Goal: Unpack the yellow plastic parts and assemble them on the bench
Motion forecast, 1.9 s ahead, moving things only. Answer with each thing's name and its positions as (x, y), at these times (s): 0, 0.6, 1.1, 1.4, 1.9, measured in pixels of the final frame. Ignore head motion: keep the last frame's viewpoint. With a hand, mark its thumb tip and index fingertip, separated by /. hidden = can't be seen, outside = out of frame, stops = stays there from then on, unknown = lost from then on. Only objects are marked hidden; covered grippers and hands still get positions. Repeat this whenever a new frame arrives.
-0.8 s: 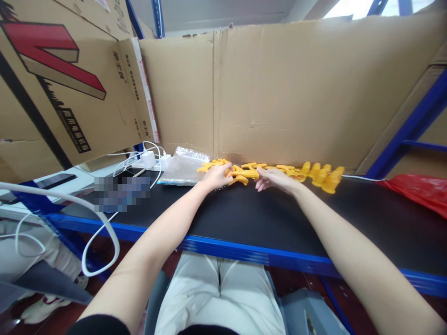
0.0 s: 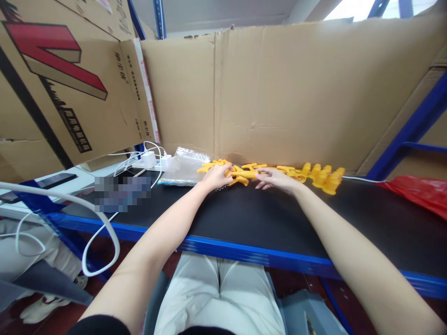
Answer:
yellow plastic T-shaped handle: (247, 174) (247, 174) (247, 173) (248, 172) (271, 151)
right hand: (254, 174)/(252, 173) (255, 178)/(253, 172) (256, 175)/(256, 172) (257, 174)/(257, 171) (281, 159)/(286, 155)

